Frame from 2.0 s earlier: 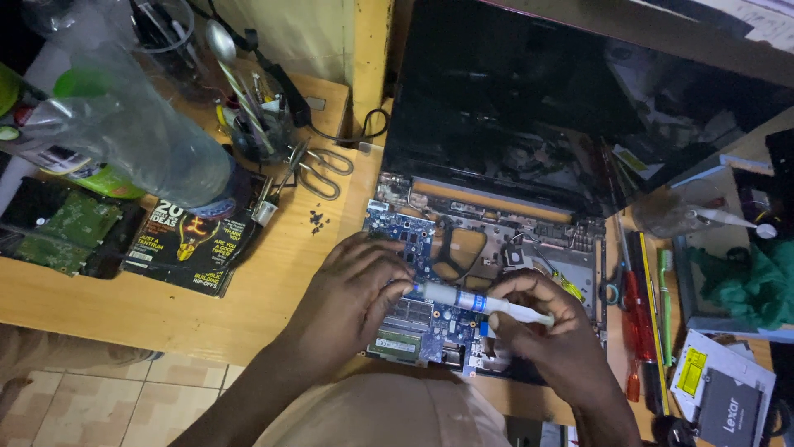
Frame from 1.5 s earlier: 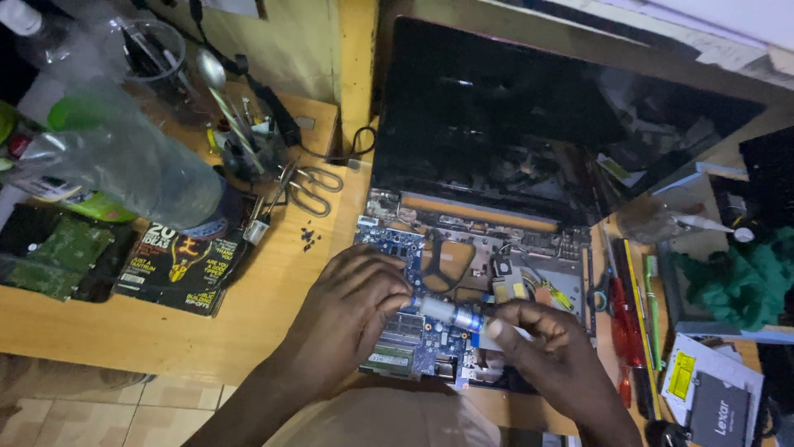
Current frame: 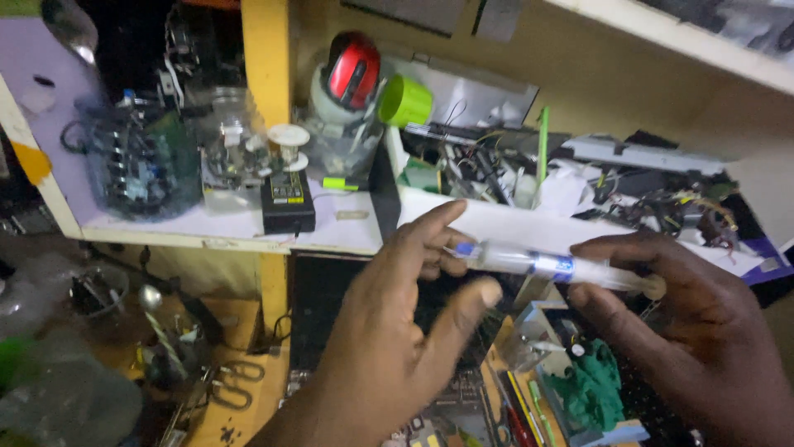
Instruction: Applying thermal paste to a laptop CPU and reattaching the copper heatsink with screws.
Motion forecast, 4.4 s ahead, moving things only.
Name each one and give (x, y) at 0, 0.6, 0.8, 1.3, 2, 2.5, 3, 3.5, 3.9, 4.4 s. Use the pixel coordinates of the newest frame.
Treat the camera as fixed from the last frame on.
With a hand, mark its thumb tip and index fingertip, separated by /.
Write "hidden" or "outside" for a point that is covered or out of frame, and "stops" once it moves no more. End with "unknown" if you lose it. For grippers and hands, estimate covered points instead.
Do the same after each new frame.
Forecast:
thermal paste syringe: (558, 268) (556, 263) (600, 182) (538, 156) (528, 166) (457, 171) (466, 189) stops
left hand: (487, 293)/(461, 203) (480, 314)/(487, 286) (487, 343)/(471, 277) (504, 277)/(518, 236) (489, 244)/(490, 185) (479, 240)/(488, 206) (489, 256)/(495, 224) (476, 330)/(485, 299) (387, 437)/(390, 402) outside
right hand: (581, 292)/(579, 262) (582, 258)/(583, 248) (606, 171)/(641, 172) (547, 151)/(549, 144) (524, 168)/(530, 157) (476, 205)/(464, 185) (483, 235)/(495, 174) (485, 239)/(508, 185) (460, 392)/(455, 383) outside

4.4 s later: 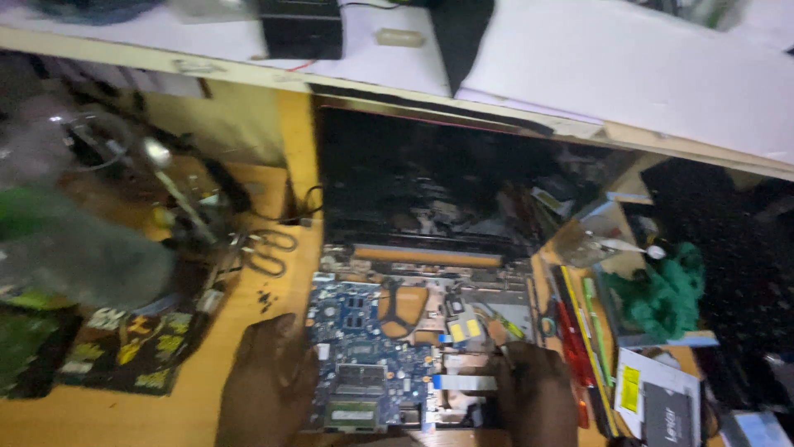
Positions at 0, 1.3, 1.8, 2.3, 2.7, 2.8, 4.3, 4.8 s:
copper heatsink: (478, 327) (477, 327) (474, 326) (479, 328) (478, 332) (476, 335) (343, 349) (341, 346)
blue laptop motherboard: (362, 358) (358, 356) (355, 358) (355, 357) (351, 358) (350, 358) (333, 361) (332, 359)
left hand: (312, 354)/(287, 319) (331, 336)/(322, 330) (324, 338)/(337, 318) (322, 339)/(334, 320) (321, 330)/(332, 317) (319, 330)/(331, 319) (323, 320)/(333, 314) (334, 333)/(336, 309)
right hand: (498, 363)/(506, 354) (495, 350)/(505, 357) (484, 346)/(496, 358) (491, 337)/(507, 337) (493, 340)/(488, 330) (486, 345)/(480, 333) (388, 374)/(353, 348) (383, 388)/(349, 338)

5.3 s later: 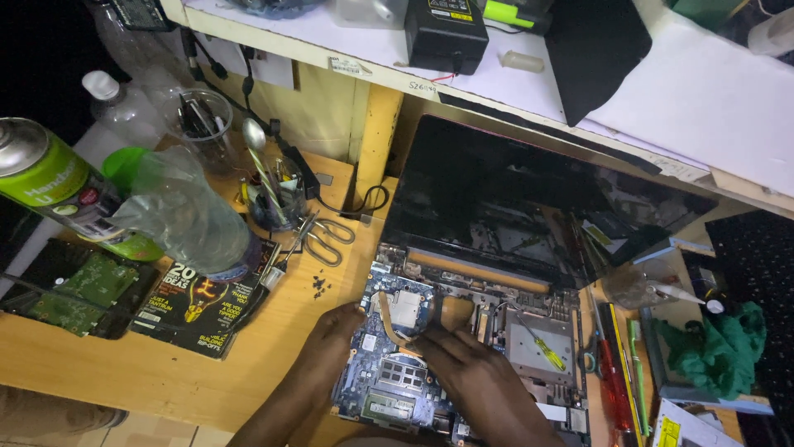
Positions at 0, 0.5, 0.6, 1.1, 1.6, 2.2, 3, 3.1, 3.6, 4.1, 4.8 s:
left hand: (361, 313)/(360, 306) (362, 311)/(375, 306) (368, 309)/(384, 319) (372, 313)/(391, 314) (371, 314)/(391, 315) (371, 313)/(391, 317) (377, 309)/(395, 304) (374, 311)/(392, 306) (402, 334)/(396, 313) (402, 347)/(392, 310) (407, 345)/(402, 309)
right hand: (444, 373)/(408, 338) (446, 379)/(410, 339) (439, 380)/(405, 338) (442, 376)/(411, 340) (431, 381)/(407, 341) (444, 360)/(435, 331) (444, 363)/(448, 346) (421, 362)/(424, 341) (413, 361)/(414, 336) stops

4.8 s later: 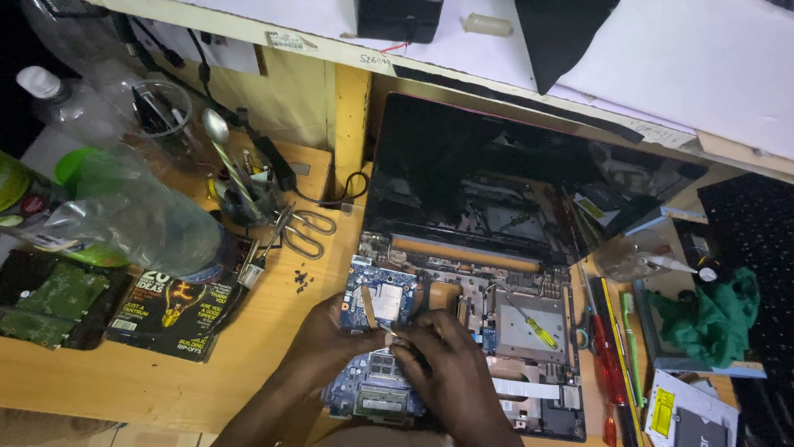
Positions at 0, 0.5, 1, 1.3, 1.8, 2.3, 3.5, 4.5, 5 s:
copper heatsink: (386, 335) (388, 335) (400, 341) (407, 344) (408, 342) (407, 342) (398, 342) stops
right hand: (399, 354)/(397, 330) (400, 353)/(398, 329) (446, 333)/(448, 314) (587, 336)/(589, 363) (571, 334)/(561, 352) (553, 343)/(553, 341) (426, 331)/(415, 326) (433, 329)/(419, 320) (430, 331)/(421, 331)

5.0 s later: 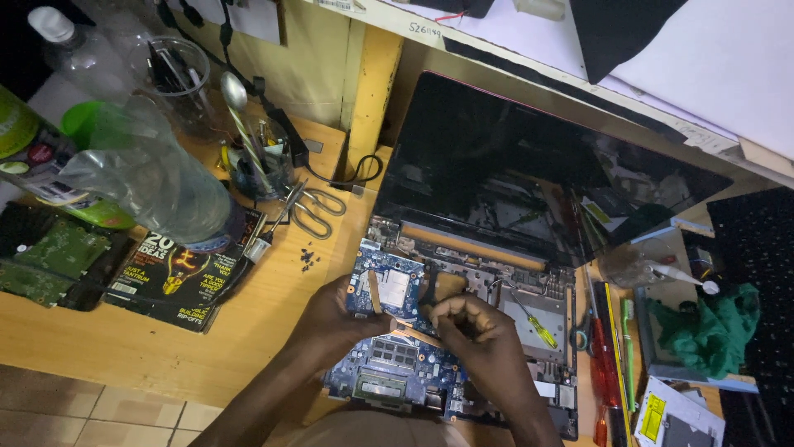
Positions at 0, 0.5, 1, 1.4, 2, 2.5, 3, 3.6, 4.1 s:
small yellow screwdriver: (540, 329) (540, 329) (540, 329) (540, 329) (540, 329) (550, 340) (541, 320) (518, 302) (452, 322)
left hand: (394, 324)/(391, 289) (394, 321)/(384, 300) (395, 322)/(389, 288) (395, 320)/(373, 272) (398, 319)/(375, 275) (396, 320)/(391, 288) (396, 322)/(391, 289) (395, 323)/(390, 290) (391, 319)/(379, 284)
right hand: (438, 318)/(430, 318) (420, 322)/(412, 323) (417, 323)/(408, 318) (420, 324)/(413, 321) (435, 317)/(424, 314) (562, 317)/(556, 329) (549, 342)/(544, 341) (530, 307)/(525, 297) (454, 330)/(450, 314)

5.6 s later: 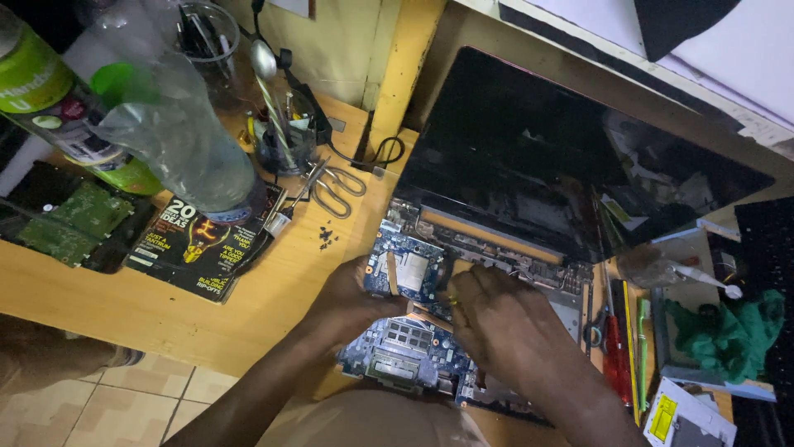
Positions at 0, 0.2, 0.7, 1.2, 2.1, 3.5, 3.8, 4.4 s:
left hand: (410, 306)/(401, 268) (409, 305)/(404, 274) (410, 306)/(407, 274) (411, 306)/(393, 259) (409, 306)/(398, 268) (412, 305)/(377, 252) (411, 304)/(382, 245) (416, 304)/(409, 267)
right hand: (455, 314)/(454, 297) (458, 318)/(451, 302) (445, 316)/(443, 296) (446, 312)/(456, 302) (446, 313)/(458, 295) (448, 321)/(446, 304) (475, 330)/(447, 303) (452, 301)/(466, 315)

